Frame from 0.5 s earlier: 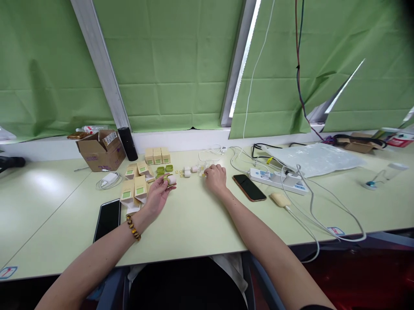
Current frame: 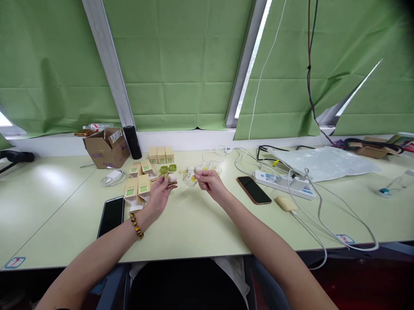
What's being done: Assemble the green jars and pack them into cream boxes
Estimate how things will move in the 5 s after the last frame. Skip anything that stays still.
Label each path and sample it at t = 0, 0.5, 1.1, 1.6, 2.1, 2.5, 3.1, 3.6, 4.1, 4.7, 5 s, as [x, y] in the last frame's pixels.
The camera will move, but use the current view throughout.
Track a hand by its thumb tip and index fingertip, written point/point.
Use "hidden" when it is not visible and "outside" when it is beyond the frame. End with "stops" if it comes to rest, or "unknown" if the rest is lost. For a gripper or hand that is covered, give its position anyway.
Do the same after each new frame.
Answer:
green jar lid with white insert: [170, 178] [170, 178] [170, 178] [166, 177] [168, 174] [172, 175] [178, 181] [181, 181] [184, 180] [182, 182] [186, 178]
clear plastic jar body: [191, 178] [193, 178] [189, 184] [189, 170] [190, 176] [186, 180] stops
left hand: [169, 178]/[170, 177] [169, 178]/[169, 178] [169, 178]/[169, 177] [166, 177]/[165, 172] [168, 178]/[164, 169] [173, 182]/[167, 170] [179, 186]/[175, 173] [179, 187]/[173, 172] [182, 191]/[181, 180] [181, 190]/[179, 179] [182, 190]/[175, 174]
right hand: [195, 176]/[196, 179] [200, 177]/[197, 181] [190, 184]/[189, 183] [192, 176]/[192, 176] [189, 183]/[194, 171] [185, 189]/[189, 172] [182, 191]/[187, 174] [182, 189]/[187, 174] [182, 187]/[188, 178] [180, 190]/[184, 177] [191, 181]/[187, 174]

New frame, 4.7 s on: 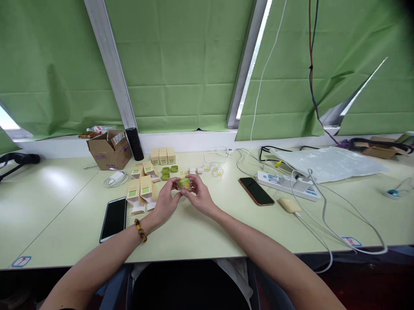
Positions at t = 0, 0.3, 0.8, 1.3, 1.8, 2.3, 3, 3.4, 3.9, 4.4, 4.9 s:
green jar lid with white insert: [184, 183] [187, 179] [199, 176] [197, 175] [189, 178] [186, 186] [188, 188] stops
clear plastic jar body: [184, 185] [187, 184] [200, 180] [199, 179] [189, 182] [186, 190] [188, 193] stops
left hand: [182, 191]/[180, 180] [184, 191]/[177, 175] [181, 191]/[183, 180] [181, 191]/[183, 182] [181, 191]/[181, 179] [183, 192]/[183, 186] [170, 190]/[171, 187] [164, 190]/[167, 191] [169, 186]/[169, 188] [153, 173]/[149, 171] [158, 190]/[154, 178]
right hand: [182, 191]/[186, 178] [192, 182]/[188, 175] [203, 174]/[196, 170] [202, 173]/[197, 171] [189, 184]/[192, 172] [182, 195]/[188, 181] [191, 198]/[187, 188] [201, 197]/[192, 185] stops

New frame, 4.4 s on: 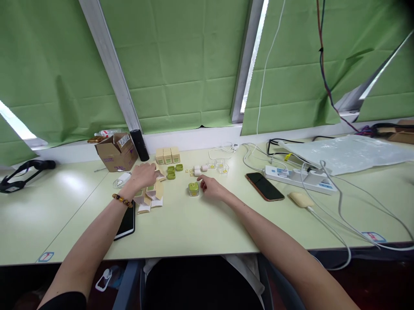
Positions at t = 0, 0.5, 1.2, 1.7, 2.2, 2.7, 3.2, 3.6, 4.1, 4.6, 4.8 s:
cream box with green label: [151, 190] [150, 186] [184, 158] [193, 165] [186, 168] [185, 174] [182, 181] [172, 168] [170, 168] [182, 170] [184, 176]
left hand: [158, 173]/[155, 171] [164, 189]/[159, 177] [186, 169]/[176, 157] [185, 177]/[182, 167] [186, 180]/[176, 169] [192, 184]/[183, 170] [180, 188]/[180, 185] [181, 179]/[174, 166] [177, 174]/[178, 166] [181, 173]/[177, 167] [175, 174]/[174, 166]
right hand: [207, 195]/[197, 182] [207, 195]/[197, 182] [193, 183]/[190, 167] [198, 177]/[197, 167] [195, 181]/[200, 165] [193, 186]/[197, 166] [202, 174]/[206, 164] [201, 175]/[205, 165] [207, 172]/[209, 162] [196, 186]/[187, 177] [198, 183]/[195, 172]

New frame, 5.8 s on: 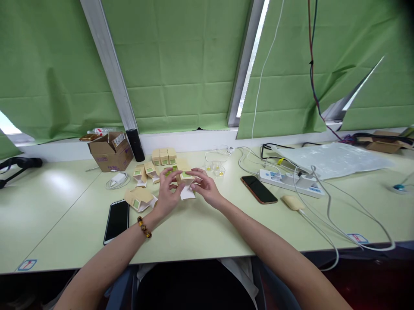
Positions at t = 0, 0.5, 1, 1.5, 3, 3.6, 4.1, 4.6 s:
cream box with green label: [186, 176] [189, 177] [186, 174] [185, 173] [184, 170] [177, 180] stops
left hand: [184, 182]/[182, 173] [184, 187]/[184, 170] [184, 185]/[182, 170] [182, 182]/[179, 172] [179, 179]/[174, 168] [177, 189]/[174, 174] [184, 190]/[170, 172] [182, 189]/[169, 170]
right hand: [191, 185]/[187, 174] [192, 180]/[190, 172] [191, 182]/[187, 172] [189, 187]/[186, 174] [188, 186]/[183, 178] [193, 197]/[189, 182] [197, 194]/[193, 180] [198, 193]/[195, 180]

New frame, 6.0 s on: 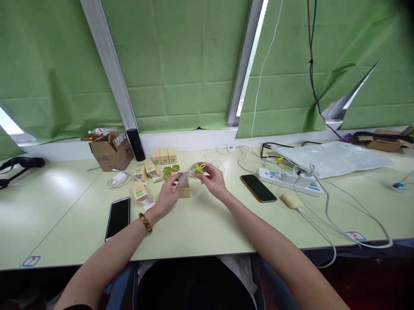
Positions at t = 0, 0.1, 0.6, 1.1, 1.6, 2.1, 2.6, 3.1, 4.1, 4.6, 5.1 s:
green jar lid with white insert: [198, 169] [195, 170] [193, 176] [189, 181] [190, 183] [188, 186] [187, 188] [187, 189] hidden hidden hidden
clear plastic jar body: [194, 172] [191, 174] [190, 179] [188, 185] [189, 188] hidden hidden hidden hidden hidden hidden
left hand: [182, 184]/[183, 176] [184, 185]/[186, 177] [183, 187]/[186, 177] [183, 188]/[186, 175] [182, 188]/[185, 175] [180, 188]/[185, 175] [181, 188]/[185, 176] [180, 183]/[183, 175] [184, 186]/[182, 181] stops
right hand: [196, 174]/[197, 165] [194, 177]/[195, 167] [192, 184]/[193, 173] [191, 186]/[189, 181] [194, 179]/[190, 180] [192, 182]/[189, 184] [191, 183]/[188, 186] [197, 179]/[197, 177] [191, 185]/[191, 178] [195, 185]/[193, 182] [192, 188]/[193, 186]

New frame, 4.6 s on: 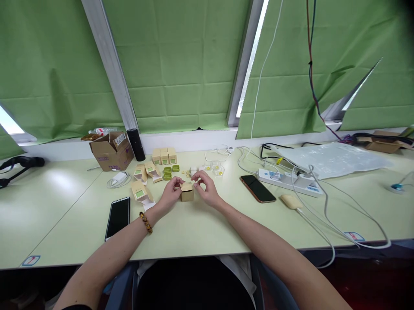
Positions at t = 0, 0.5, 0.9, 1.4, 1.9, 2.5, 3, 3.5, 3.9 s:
left hand: [185, 187]/[183, 184] [183, 188]/[183, 184] [179, 187]/[180, 186] [180, 190]/[181, 191] [181, 193]/[181, 194] [176, 190]/[182, 188] [174, 190]/[178, 192] [175, 191]/[179, 193] [174, 190]/[178, 189]
right hand: [195, 185]/[193, 182] [192, 188]/[193, 186] [193, 188]/[193, 188] [194, 189]/[193, 191] [194, 191]/[194, 194] [194, 193]/[194, 188] [198, 190]/[202, 190] stops

